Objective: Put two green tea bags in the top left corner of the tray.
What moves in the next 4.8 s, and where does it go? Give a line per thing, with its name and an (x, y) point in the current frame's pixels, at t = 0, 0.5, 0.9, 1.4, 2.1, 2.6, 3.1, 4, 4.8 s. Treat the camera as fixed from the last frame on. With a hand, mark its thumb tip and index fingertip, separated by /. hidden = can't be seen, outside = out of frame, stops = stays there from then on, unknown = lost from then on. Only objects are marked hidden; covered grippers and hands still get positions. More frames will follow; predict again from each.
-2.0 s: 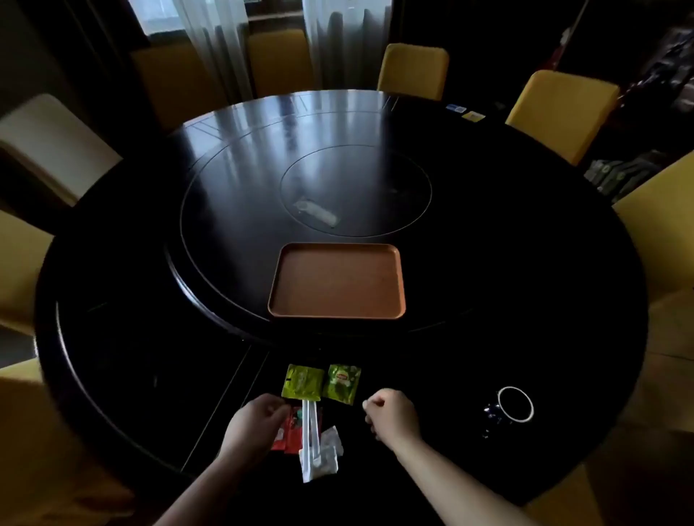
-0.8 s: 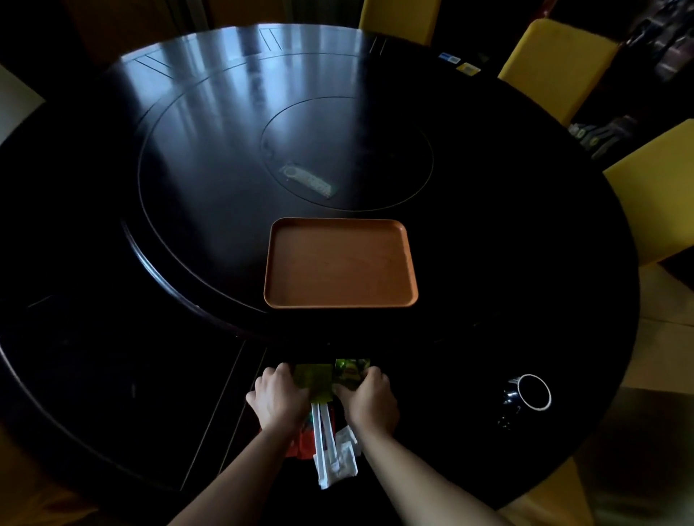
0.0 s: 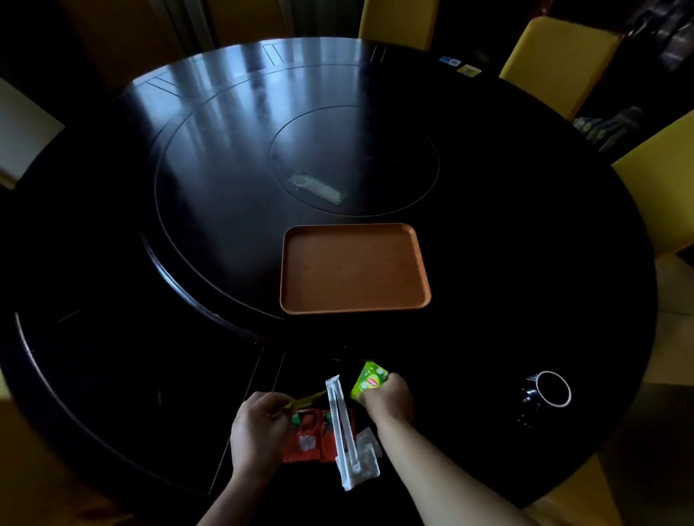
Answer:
green tea bag: (306, 400) (312, 370) (319, 315) (324, 256) (324, 272) (314, 261) (312, 257) (306, 242) (305, 240)
green tea bag: (370, 380) (386, 363) (394, 312) (372, 262) (372, 265) (368, 262) (363, 257) (336, 241) (335, 240)
left hand: (292, 414)/(295, 406) (296, 383)/(299, 368) (307, 323)/(308, 310) (313, 264)/(316, 263) (328, 291)/(316, 271) (307, 286)/(315, 265) (312, 290)/(320, 270) (314, 267)/(314, 252) (315, 267)/(313, 251)
right hand: (363, 396)/(373, 388) (380, 363)/(382, 368) (386, 312)/(396, 312) (374, 261)/(381, 257) (382, 271)/(388, 257) (369, 269)/(374, 252) (360, 269)/(365, 252) (334, 252)/(339, 238) (332, 253)/(336, 237)

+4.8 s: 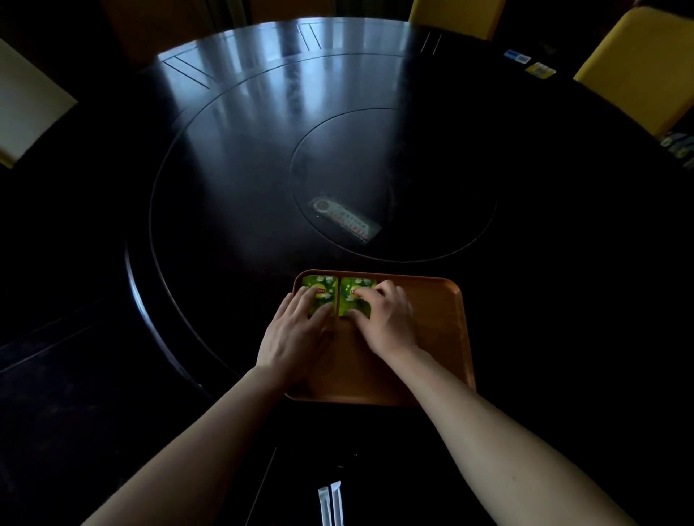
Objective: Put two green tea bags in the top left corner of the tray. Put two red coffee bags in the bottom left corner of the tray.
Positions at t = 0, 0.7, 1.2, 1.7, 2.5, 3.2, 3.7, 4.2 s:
red coffee bag: outside outside outside outside outside (317, 359) (321, 356) (323, 358)
red coffee bag: outside outside outside outside outside (394, 372) (385, 360) (383, 361)
left hand: (328, 330)/(327, 305) (293, 464)/(294, 448) outside/(283, 524) outside outside (308, 365)/(312, 364) (314, 382)/(319, 375) (320, 393)/(329, 367)
right hand: (351, 312)/(358, 290) (383, 411)/(383, 403) outside outside (397, 505)/(407, 519) (414, 363)/(423, 371) (414, 382)/(403, 376) (388, 377)/(391, 351)

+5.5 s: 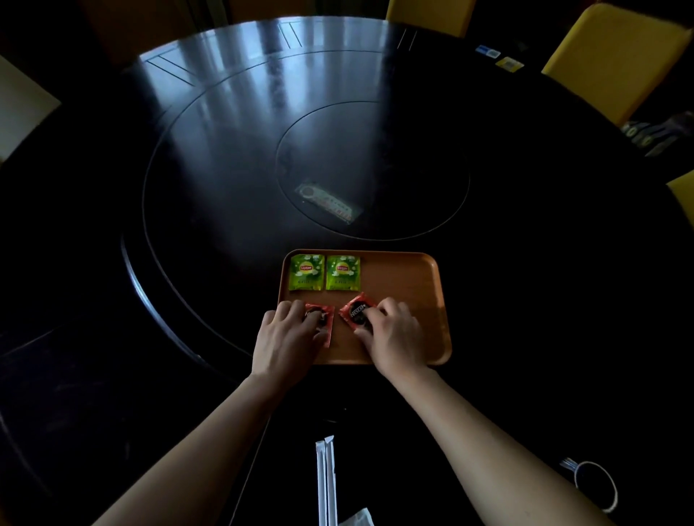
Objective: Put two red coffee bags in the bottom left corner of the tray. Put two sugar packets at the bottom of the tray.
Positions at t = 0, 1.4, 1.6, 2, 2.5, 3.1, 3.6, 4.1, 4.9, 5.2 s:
red coffee bag: (319, 322) (305, 307) stops
red coffee bag: (360, 313) (343, 309) stops
brown and white sugar packet: outside outside outside outside outside outside outside (316, 513) (295, 499) (296, 472)
brown and white sugar packet: (359, 518) (359, 518) (359, 518) (359, 518) (359, 518) (359, 518) (362, 524) outside (372, 513) (387, 457)
left hand: (323, 336)/(317, 322) (306, 343)/(311, 318) (307, 342)/(311, 318) (308, 340)/(311, 317) (299, 346)/(304, 323) outside outside (313, 521)/(331, 509) (284, 498)/(300, 500) (279, 473)/(289, 469)
right hand: (366, 328)/(369, 312) (346, 328)/(351, 312) (345, 327)/(350, 313) (344, 327)/(348, 313) (352, 332)/(355, 322) (382, 523)/(365, 506) (378, 517)/(373, 509) outside/(364, 513) (379, 519)/(382, 494) (395, 458)/(395, 454)

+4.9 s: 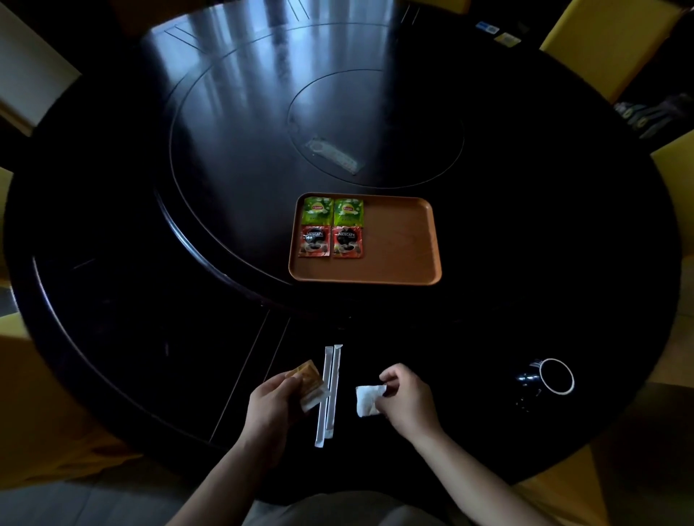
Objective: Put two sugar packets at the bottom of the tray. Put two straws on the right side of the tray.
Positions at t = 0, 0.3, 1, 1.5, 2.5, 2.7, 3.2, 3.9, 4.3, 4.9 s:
brown and white sugar packet: (308, 385) (308, 364) (312, 266) stops
brown and white sugar packet: (371, 400) (384, 351) (361, 269) (365, 268) (357, 271) (354, 271) (346, 270) stops
left hand: (299, 378)/(313, 380) (295, 358)/(303, 357) (307, 262)/(305, 262) (304, 264)/(301, 262) (316, 303)/(323, 274) (316, 306)/(323, 275) (318, 304)/(324, 273) (319, 303)/(323, 274) (317, 304)/(323, 273) (304, 335)/(303, 329)
right hand: (377, 399)/(380, 381) (391, 347)/(391, 341) (358, 263)/(360, 258) (376, 264)/(384, 254) (359, 272)/(368, 266) (358, 271)/(367, 264) (348, 273)/(356, 266) (347, 273)/(356, 262) (347, 274)/(357, 262) (363, 299)/(367, 301)

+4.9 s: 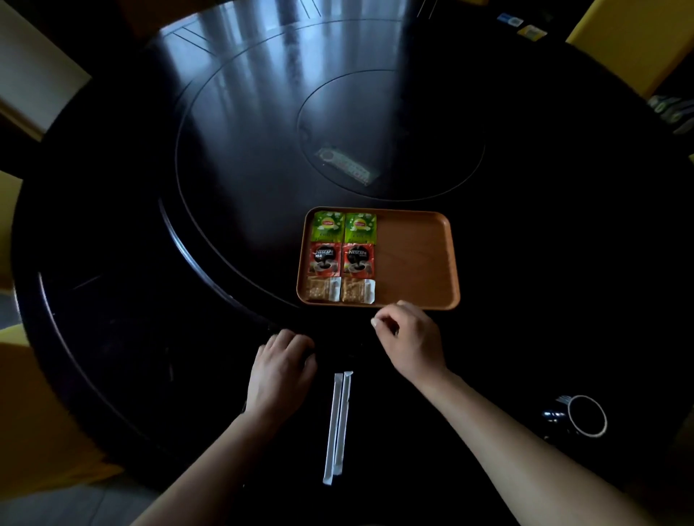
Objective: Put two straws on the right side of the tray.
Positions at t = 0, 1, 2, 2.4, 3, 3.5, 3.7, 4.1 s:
white paper-wrapped straw: (333, 428) (328, 425) (310, 427) (334, 386) (387, 279) (395, 263) stops
white paper-wrapped straw: (343, 423) (362, 424) (361, 413) (388, 378) (428, 285) (422, 259) stops
left hand: (312, 364)/(311, 357) (333, 413)/(319, 418) (315, 420)/(313, 427) (342, 377)/(339, 384) (391, 270)/(388, 262) (399, 255)/(391, 242) (404, 270)/(402, 246) (403, 282)/(402, 252)
right hand: (375, 326)/(379, 329) (356, 403)/(369, 411) (366, 424)/(370, 422) (387, 378)/(387, 374) (425, 280)/(430, 280) (420, 253)/(424, 252) (422, 261)/(426, 247) (418, 266)/(421, 253)

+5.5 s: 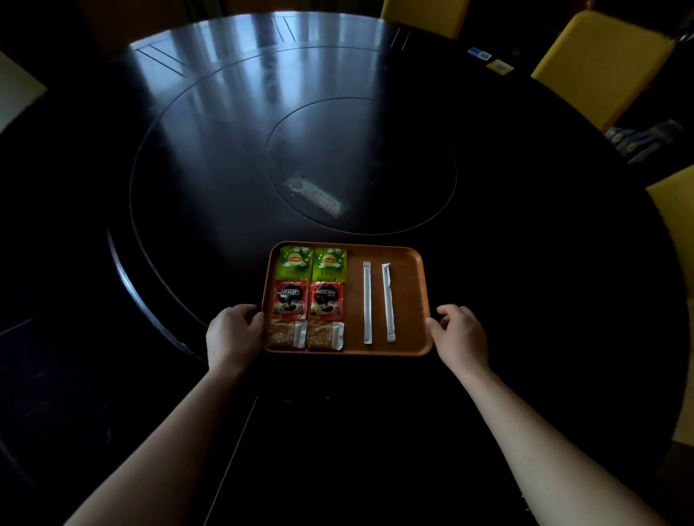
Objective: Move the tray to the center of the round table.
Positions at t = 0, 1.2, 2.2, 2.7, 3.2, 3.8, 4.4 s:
brown rectangular tray: (346, 298) (352, 274) (358, 193) (360, 190) (362, 171) (360, 154) (360, 152)
left hand: (262, 312)/(264, 314) (271, 281)/(278, 282) (292, 195)/(296, 198) (316, 228)/(290, 200) (315, 205)/(297, 183) (314, 184)/(298, 165) (314, 182)/(298, 159)
right hand: (430, 317)/(441, 308) (429, 292)/(434, 290) (422, 204)/(425, 207) (403, 230)/(420, 224) (401, 210)/(418, 202) (399, 189)/(419, 182) (399, 188)/(420, 179)

